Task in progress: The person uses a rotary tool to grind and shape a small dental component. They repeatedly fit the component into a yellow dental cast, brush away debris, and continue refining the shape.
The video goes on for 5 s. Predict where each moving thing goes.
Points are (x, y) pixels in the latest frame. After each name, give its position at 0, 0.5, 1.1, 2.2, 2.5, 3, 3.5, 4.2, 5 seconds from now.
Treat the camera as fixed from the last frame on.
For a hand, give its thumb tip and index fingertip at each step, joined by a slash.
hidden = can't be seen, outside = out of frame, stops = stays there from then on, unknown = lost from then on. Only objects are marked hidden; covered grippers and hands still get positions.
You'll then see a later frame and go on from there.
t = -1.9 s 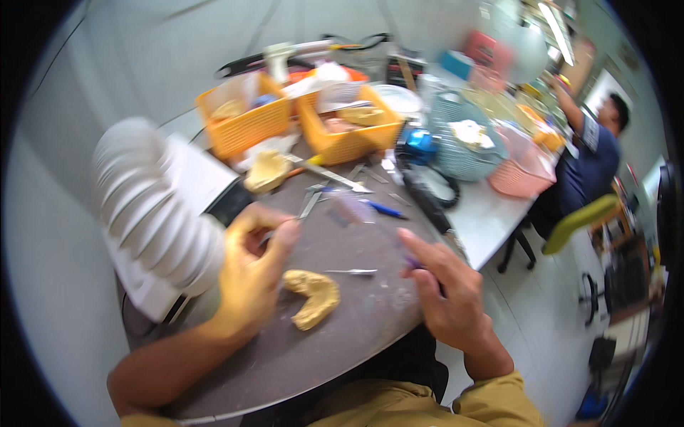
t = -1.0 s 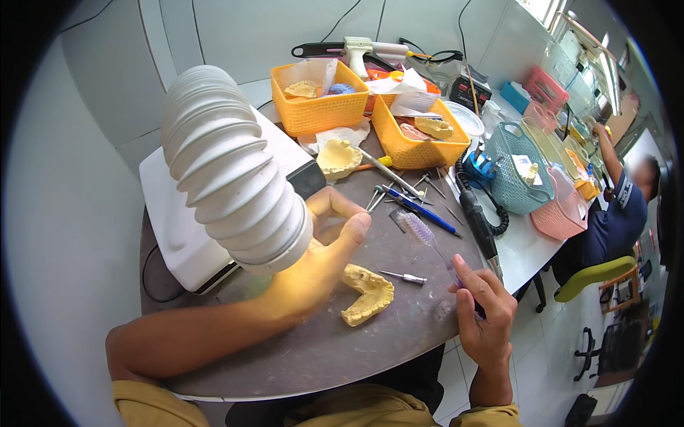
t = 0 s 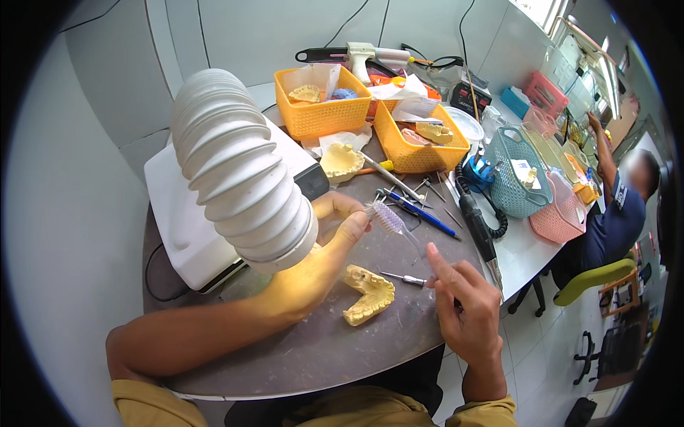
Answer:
purple toothbrush: (415, 243) (452, 247) (442, 214) (438, 205) stops
yellow horseshoe-shaped dental cast: (374, 292) (374, 292) (374, 292) (374, 292) (369, 291) (326, 286) (319, 289) (354, 298) (364, 305)
tiny metal dental abutment: (369, 211) (373, 212) (367, 211) (439, 229) (497, 246) (491, 283) (446, 293) (369, 305) hidden
left hand: (370, 219)/(365, 221) (370, 215)/(368, 221) (369, 217)/(366, 222) (396, 302)/(393, 257) (365, 314)/(381, 274) (321, 300)/(332, 259) (317, 321)/(341, 281) (357, 326)/(363, 263) (365, 332)/(382, 279)
right hand: (454, 282)/(450, 246) (459, 283)/(458, 245) (466, 249)/(461, 220) (447, 230)/(448, 219) (500, 247)/(502, 240) (493, 282)/(496, 276) (524, 261)/(525, 259) (384, 302)/(380, 293) (380, 310)/(380, 306)

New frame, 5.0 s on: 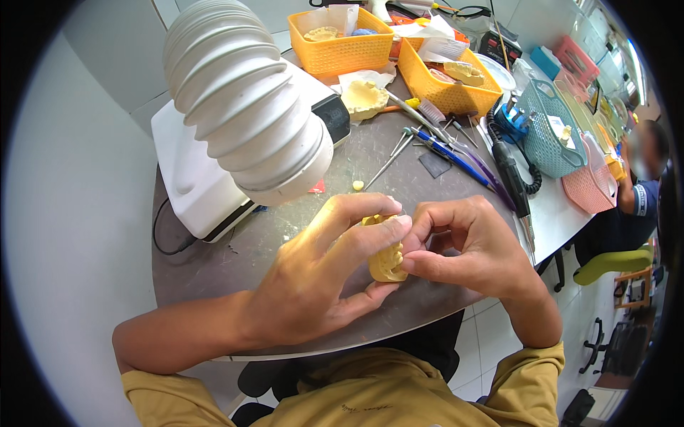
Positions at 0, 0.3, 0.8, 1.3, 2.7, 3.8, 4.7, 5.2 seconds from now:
yellow horseshoe-shaped dental cast: (386, 254) (386, 255) (385, 252) (384, 250) (350, 264) (360, 251) (364, 257) (362, 268)
tiny metal dental abutment: hidden hidden hidden hidden (365, 275) hidden hidden (413, 162)
left hand: (386, 287)/(407, 222) (386, 286)/(407, 220) (385, 283)/(400, 212) (385, 284)/(399, 205) (345, 288)/(357, 246) (358, 278)/(360, 171) (357, 277)/(374, 199) (342, 198)/(363, 181)
right hand: (404, 261)/(404, 257) (401, 264)/(402, 259) (400, 258)/(405, 252) (402, 247)/(403, 248) (383, 288)/(384, 261) (389, 265)/(389, 249) (403, 209)/(410, 211) (427, 168)/(425, 155)

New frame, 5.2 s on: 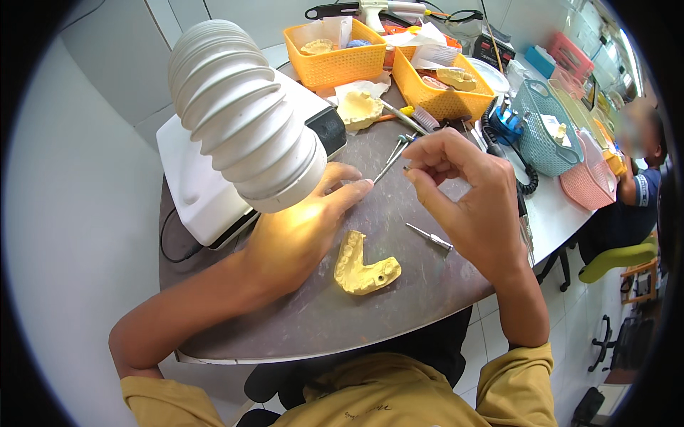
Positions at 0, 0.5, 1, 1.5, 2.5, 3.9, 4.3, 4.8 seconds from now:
tiny metal dental abutment: (406, 169) (386, 206) (386, 207) (384, 211) stops
small ivory tooth crown: (361, 197) (369, 202) (381, 212) (378, 214) (380, 216) (382, 218) stops
left hand: (340, 205)/(360, 189) (364, 202)/(370, 195) (372, 215)/(378, 205) (372, 220)/(377, 206) (373, 229)/(370, 211) (372, 231)/(374, 213) (374, 227)/(379, 212) (375, 220)/(383, 215)
right hand: (420, 174)/(417, 162) (398, 205)/(407, 193) (393, 215)/(401, 200) (392, 215)/(401, 202) (397, 218)/(400, 206) (392, 219)/(397, 204) (398, 217)/(399, 202) (398, 215)/(400, 200)

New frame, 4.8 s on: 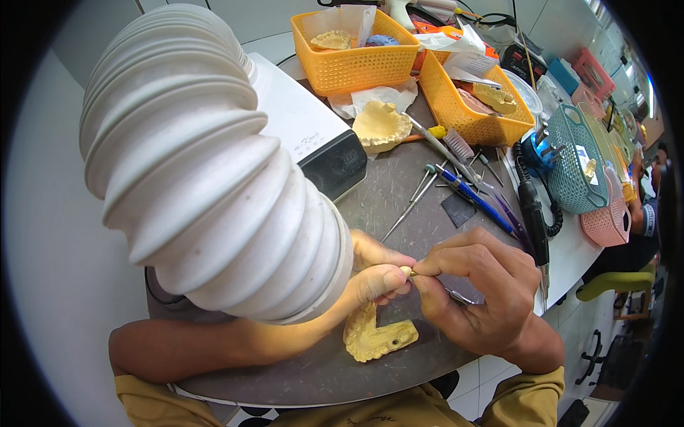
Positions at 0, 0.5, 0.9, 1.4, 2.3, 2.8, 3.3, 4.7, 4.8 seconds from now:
left hand: (394, 279)/(402, 267) (395, 282)/(398, 266) (396, 276)/(401, 266) (387, 265)/(397, 257) (392, 269)/(401, 259) (395, 274)/(403, 262) (397, 278)/(396, 271) (395, 291)/(398, 271) (395, 291)/(398, 271)

